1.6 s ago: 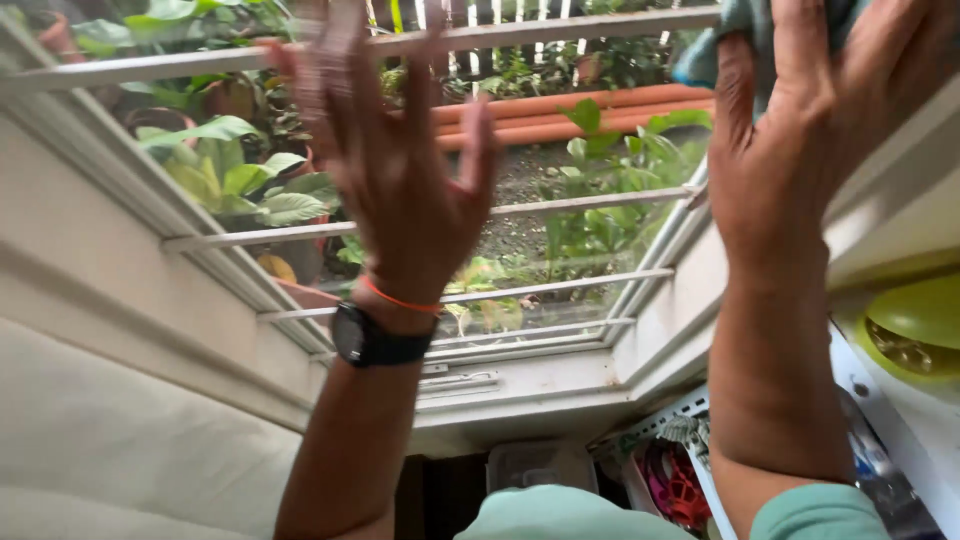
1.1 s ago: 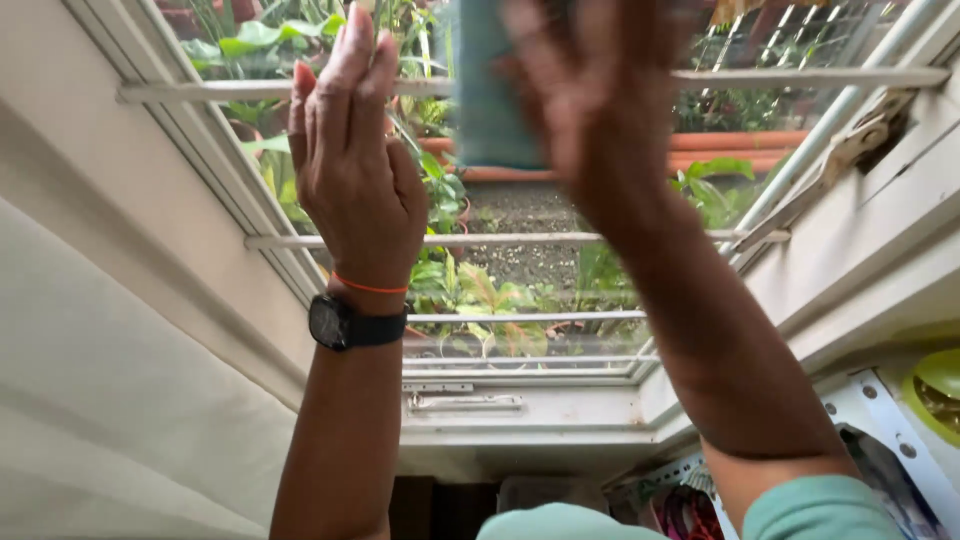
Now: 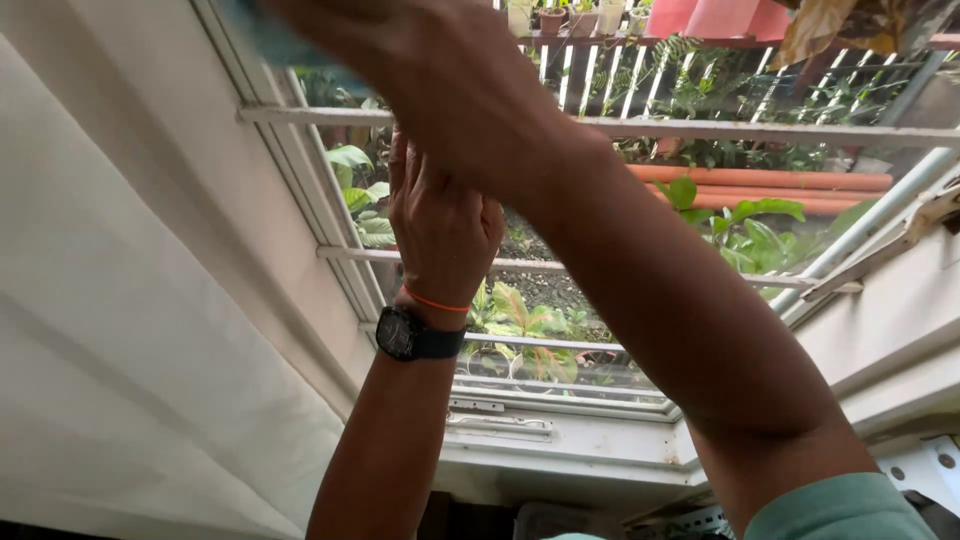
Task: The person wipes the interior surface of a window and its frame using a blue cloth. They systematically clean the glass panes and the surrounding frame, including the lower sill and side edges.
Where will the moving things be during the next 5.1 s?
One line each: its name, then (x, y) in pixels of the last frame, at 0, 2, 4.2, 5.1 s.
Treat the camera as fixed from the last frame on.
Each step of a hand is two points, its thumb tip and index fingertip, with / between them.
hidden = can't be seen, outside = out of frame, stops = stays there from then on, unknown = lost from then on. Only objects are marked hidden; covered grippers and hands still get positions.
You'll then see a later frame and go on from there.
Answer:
blue cleaning cloth: (293, 42) (637, 142) (483, 164) (544, 165)
left hand: (470, 175)/(478, 133) (533, 133)/(572, 113) (570, 199)/(513, 142) (556, 241)/(536, 195)
right hand: (357, 45)/(253, 1) (817, 151)/(781, 113) unknown

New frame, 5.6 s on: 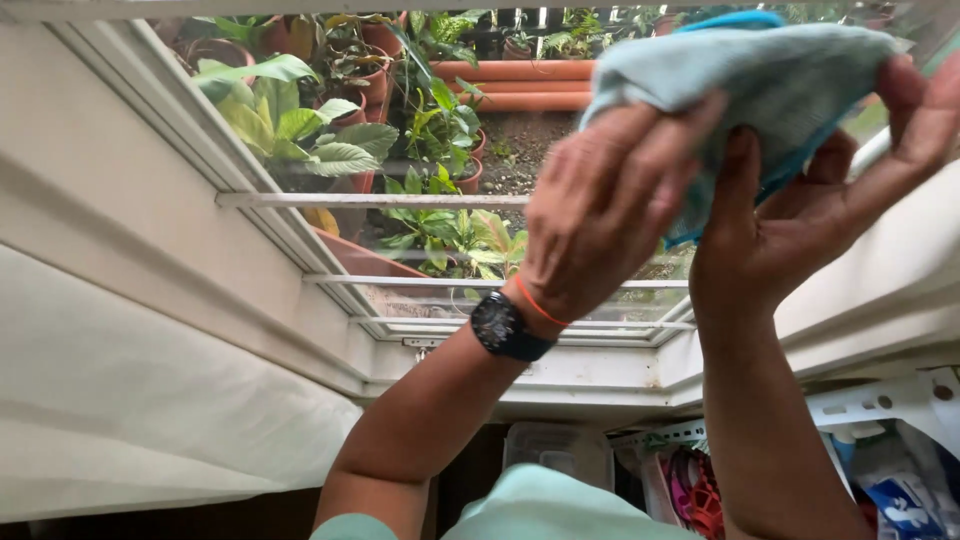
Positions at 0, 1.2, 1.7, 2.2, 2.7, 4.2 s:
blue cleaning cloth: (750, 98) (559, 164) (518, 89) (549, 56) (446, 121) (304, 189)
left hand: (674, 162)/(693, 122) (475, 116)/(437, 106) (579, 155)/(562, 74) (598, 119)/(623, 54) (485, 205)/(471, 152) (362, 281)/(326, 222)
right hand: (749, 129)/(945, 80) (660, 107)/(705, 107) (596, 136)/(590, 55) (612, 137)/(653, 56) (493, 200)/(499, 165) (338, 248)/(318, 216)

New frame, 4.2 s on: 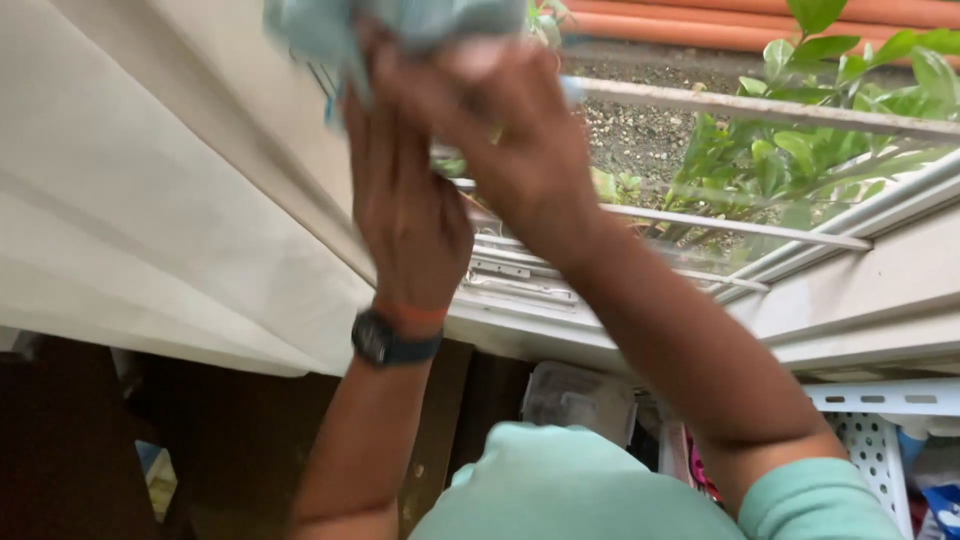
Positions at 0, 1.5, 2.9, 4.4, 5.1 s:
blue cleaning cloth: (398, 27) (428, 128) (401, 169) (439, 213) (738, 269)
left hand: (441, 152)/(413, 77) (423, 188)/(440, 160) (442, 236)/(410, 184) (449, 265)/(445, 229) (712, 313)/(738, 287)
right hand: (423, 107)/(411, 58) (465, 163)/(439, 151) (419, 221)/(401, 193) (459, 246)/(442, 221) (721, 297)/(735, 266)

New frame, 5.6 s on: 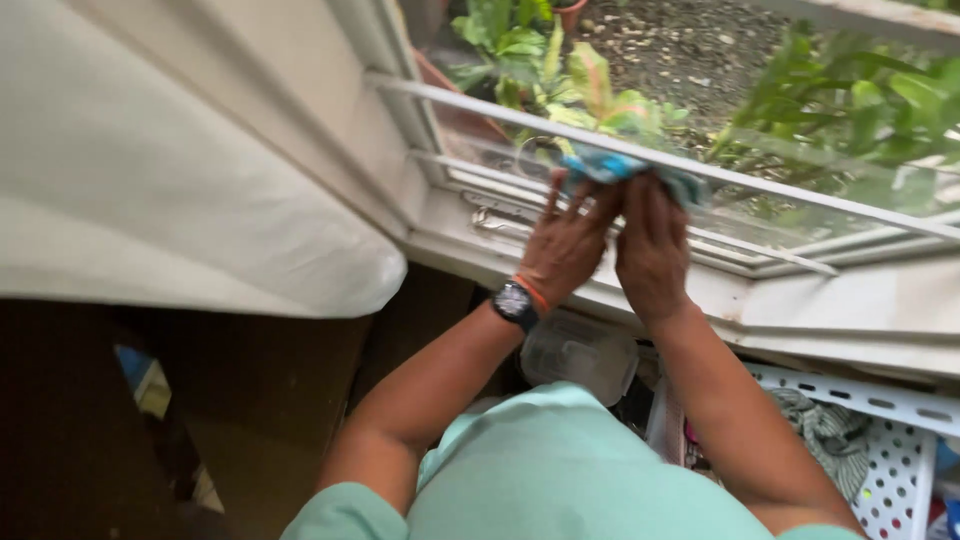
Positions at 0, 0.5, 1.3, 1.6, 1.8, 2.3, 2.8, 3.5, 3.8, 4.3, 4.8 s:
blue cleaning cloth: (630, 171) (447, 148) (611, 267) (539, 178) (520, 175) (542, 189) (527, 184) (471, 163) (427, 158) (777, 275) (712, 262)
left hand: (601, 227)/(626, 192) (451, 222)/(446, 164) (600, 251)/(603, 207) (516, 191)/(521, 163) (494, 204)/(506, 178) (524, 201)/(526, 178) (498, 203)/(501, 178) (461, 221)/(457, 171) (445, 233)/(438, 175) (523, 213)/(548, 180) (517, 215)/(548, 178)
right hand: (623, 227)/(633, 186) (465, 172)/(452, 152) (619, 255)/(615, 233) (561, 181)/(559, 174) (549, 171)/(544, 164) (558, 203)/(549, 180) (549, 188)/(532, 186) (490, 169)/(473, 165) (457, 166)/(442, 164) (757, 319)/(752, 292) (726, 267)/(732, 266)

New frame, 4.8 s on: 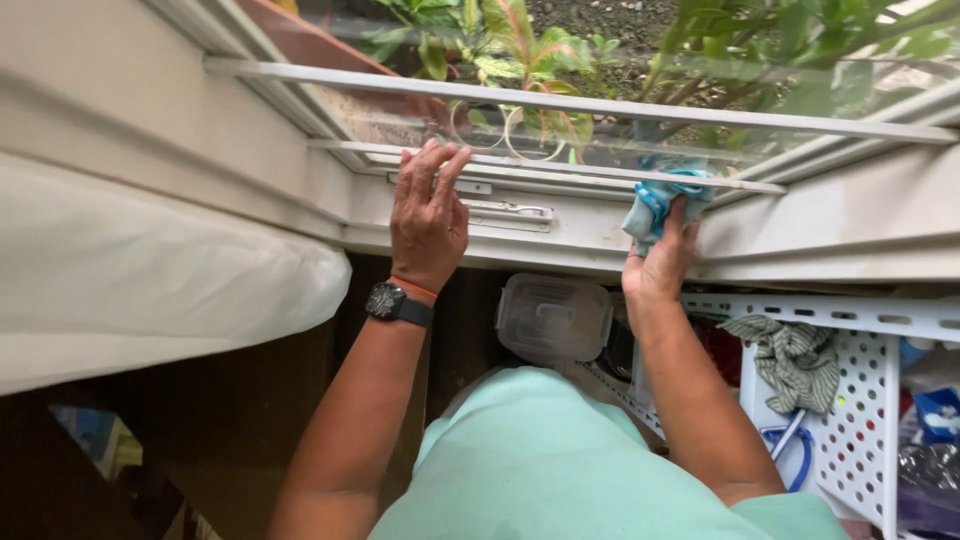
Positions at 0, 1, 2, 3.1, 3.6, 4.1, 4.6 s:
blue cleaning cloth: (663, 202) (435, 191) (501, 198) (488, 310) (457, 223) (365, 181) (371, 238)
left hand: (448, 193)/(470, 148) (428, 243)/(422, 190) (463, 238)/(462, 193) (457, 232)/(461, 191) (411, 256)/(393, 207) (389, 280)/(361, 234) (389, 276)/(393, 230)
right hand: (678, 206)/(684, 203) (440, 178)/(445, 180) (521, 203)/(513, 203) (516, 299)/(490, 281) (476, 255)/(461, 231) (394, 212)/(363, 188) (415, 265)/(392, 247)

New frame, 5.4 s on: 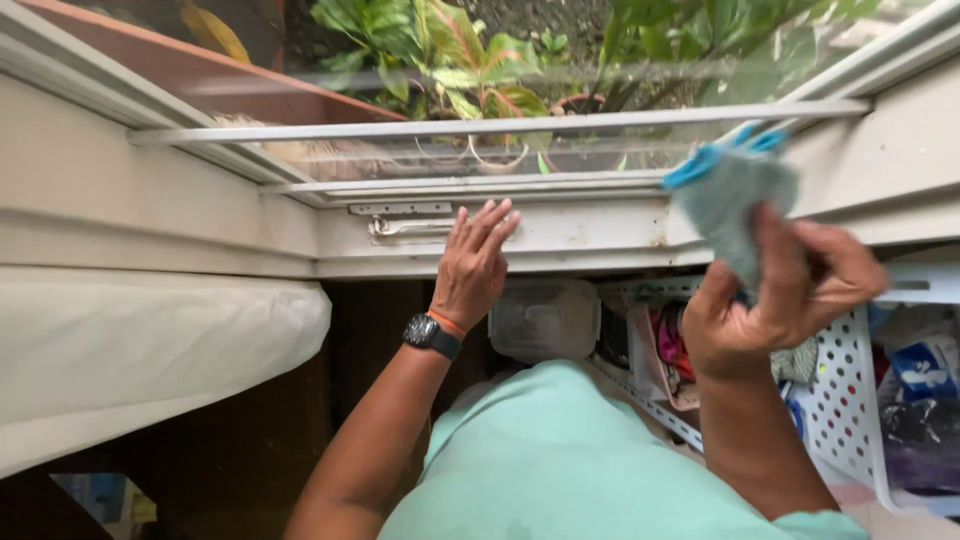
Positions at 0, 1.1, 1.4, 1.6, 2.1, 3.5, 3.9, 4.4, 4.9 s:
blue cleaning cloth: (732, 195) (607, 47) (579, 29) (696, 26) (697, 54) outside (234, 127) outside hidden
left hand: (488, 249)/(519, 217) (492, 70)/outside (494, 78)/outside (490, 74)/outside (658, 172)/(680, 37) (320, 176)/(148, 97) (227, 221)/outside outside outside
right hand: (719, 244)/(758, 206) (576, 112)/(633, 36) (591, 77)/(621, 18) (678, 75)/outside (661, 129)/(692, 52) (362, 131)/(320, 50) (283, 177)/(246, 157) unknown

